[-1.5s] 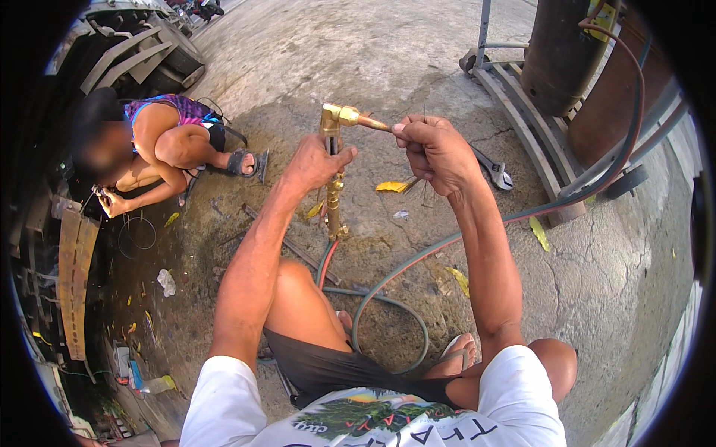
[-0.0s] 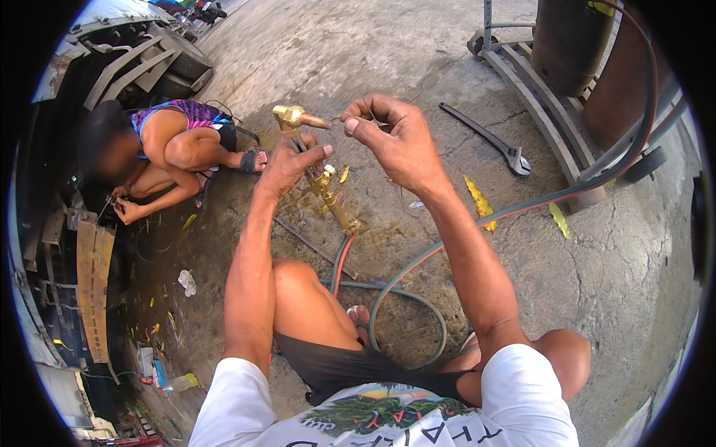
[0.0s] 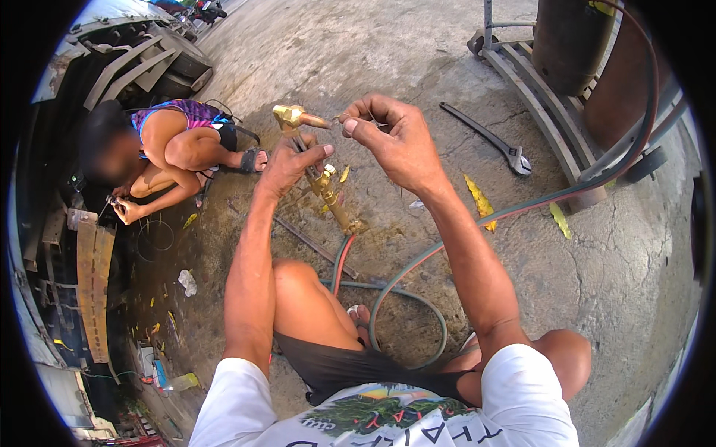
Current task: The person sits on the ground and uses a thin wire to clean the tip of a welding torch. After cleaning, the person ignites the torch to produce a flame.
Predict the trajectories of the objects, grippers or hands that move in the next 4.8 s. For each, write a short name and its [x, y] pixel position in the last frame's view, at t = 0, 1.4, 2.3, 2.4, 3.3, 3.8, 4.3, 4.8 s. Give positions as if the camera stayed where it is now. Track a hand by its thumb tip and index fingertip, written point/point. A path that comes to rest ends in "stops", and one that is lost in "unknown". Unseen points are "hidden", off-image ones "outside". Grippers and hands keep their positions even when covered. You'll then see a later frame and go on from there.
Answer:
brass cutting torch: [318, 177] [331, 169] stops
thin cleaning wire: [338, 120] [368, 118] [376, 117] [376, 117] [375, 112] [376, 111] [378, 106] [375, 111]
left hand: [329, 149]/[318, 162] [347, 142]/[331, 157] [352, 141]/[335, 156] stops
right hand: [348, 123]/[347, 121] [376, 118]/[374, 118] [384, 119]/[380, 116] [384, 119]/[380, 116] [372, 118]/[384, 113] stops

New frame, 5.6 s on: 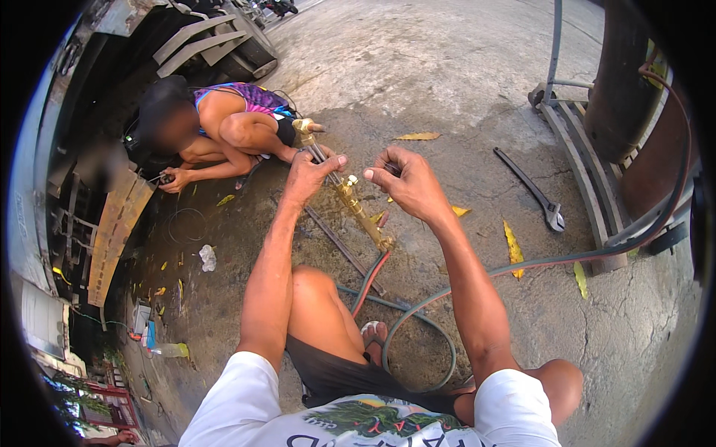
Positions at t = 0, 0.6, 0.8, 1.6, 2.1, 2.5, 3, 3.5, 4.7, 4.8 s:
brass cutting torch: [342, 188] [320, 191] [318, 188] [337, 199] [357, 202] [357, 197] [384, 197] [384, 215] [432, 181] [442, 167]
small black lighter: [392, 170] [322, 170] [323, 182] hidden hidden hidden hidden [339, 169] hidden hidden
left hand: [344, 158]/[338, 166] [315, 165]/[313, 168] [316, 165]/[313, 166] [326, 156]/[329, 162] [331, 153]/[345, 155] [312, 115]/[342, 123] [385, 140]/[386, 155] [311, 134]/[333, 144] [389, 186]/[386, 182] [412, 215]/[401, 216]
right hand: [366, 173]/[381, 176] [311, 194]/[313, 155] [306, 197]/[304, 141] [411, 202]/[423, 193] [378, 230]/[360, 231] [379, 233]/[365, 214] [412, 196]/[369, 220] [400, 212]/[374, 238] [456, 170]/[424, 196] [459, 160]/[430, 181]

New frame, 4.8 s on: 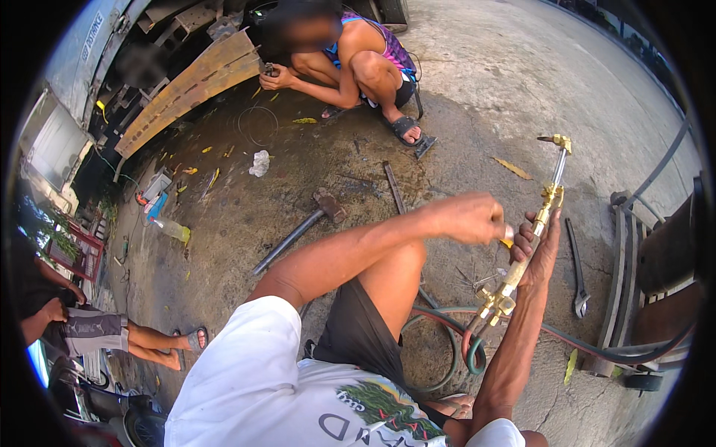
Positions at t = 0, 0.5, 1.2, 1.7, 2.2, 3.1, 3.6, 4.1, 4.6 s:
brass cutting torch: [546, 209] [581, 207] [568, 213] [553, 208] [556, 213] [605, 252] hidden hidden hidden
small black lighter: hidden hidden hidden hidden [454, 246] [488, 191] [563, 81] outside hidden
left hand: [508, 232]/[492, 228] [529, 289]/[513, 285] [510, 283]/[494, 278] [499, 281]/[476, 272] [461, 258]/[450, 239] [492, 200]/[483, 192] [606, 82]/[549, 114] outside unknown
right hand: [561, 213]/[531, 214] [594, 210]/[570, 203] [582, 205]/[557, 209] [556, 201]/[538, 210] [547, 207]/[536, 220] [650, 297]/[571, 304] unknown

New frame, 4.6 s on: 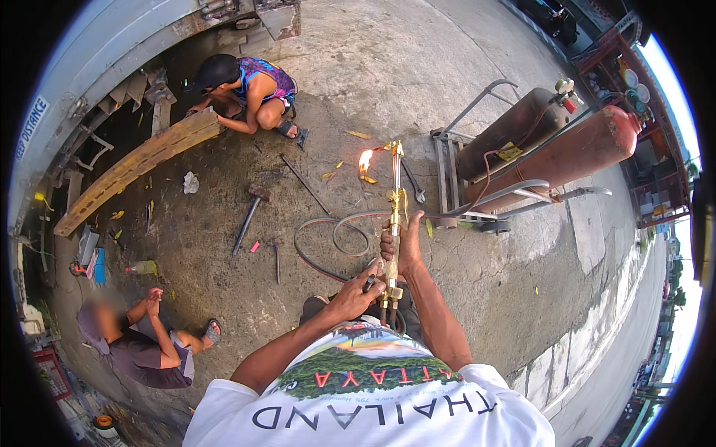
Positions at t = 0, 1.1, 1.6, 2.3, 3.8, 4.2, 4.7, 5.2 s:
brass cutting torch: [396, 218] [396, 194] [386, 182] [370, 183] [363, 181] [351, 181] [343, 183] [350, 198]
small black lighter: [368, 284] [382, 183] [375, 166] [355, 157] [288, 131] [288, 123] [320, 230] [337, 190]
left hand: [383, 287]/[376, 273] [389, 182]/[374, 188] [381, 169]/[371, 186] [361, 163]/[352, 178] [291, 139]/[279, 138] [307, 117]/[292, 144] [333, 224]/[321, 243] [343, 185]/[330, 193]
right hand: [426, 211]/[386, 226] [411, 204]/[386, 220] [400, 197]/[380, 212] [380, 191]/[360, 208] [400, 192]/[355, 212] [388, 192]/[346, 213] [372, 193]/[337, 212] [370, 200]/[343, 223]

